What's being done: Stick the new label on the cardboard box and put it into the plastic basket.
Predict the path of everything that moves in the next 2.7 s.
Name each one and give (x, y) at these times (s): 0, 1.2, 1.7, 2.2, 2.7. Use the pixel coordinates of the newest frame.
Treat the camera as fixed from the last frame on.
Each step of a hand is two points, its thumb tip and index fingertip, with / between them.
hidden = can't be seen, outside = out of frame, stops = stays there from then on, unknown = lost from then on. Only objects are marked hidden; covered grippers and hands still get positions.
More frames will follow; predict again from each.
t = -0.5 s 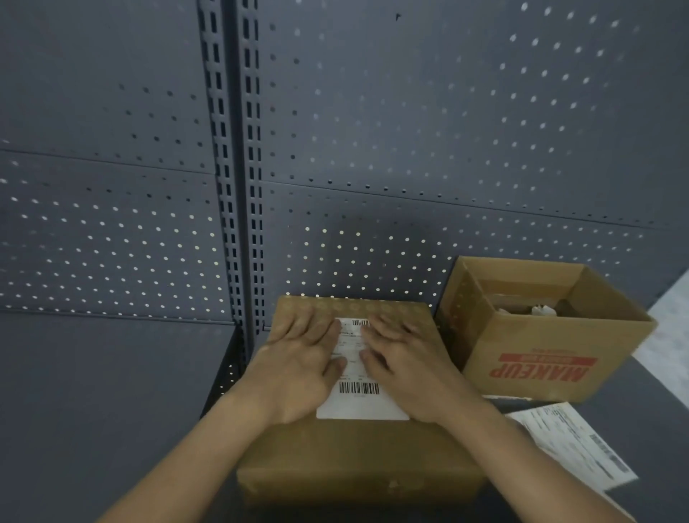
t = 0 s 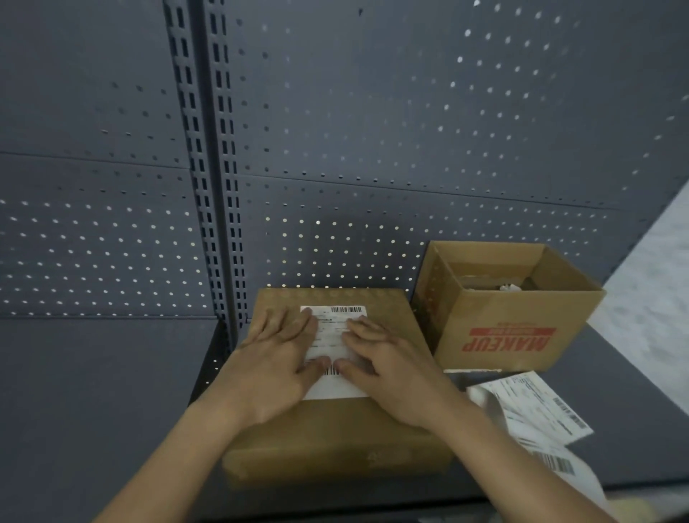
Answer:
closed cardboard box with white shipping label: (336, 377) (334, 450) outside outside outside
left hand: (329, 351)/(316, 304) (262, 429)/(252, 391) outside/(476, 501) outside outside
right hand: (338, 357)/(341, 317) (415, 441)/(428, 408) outside outside outside

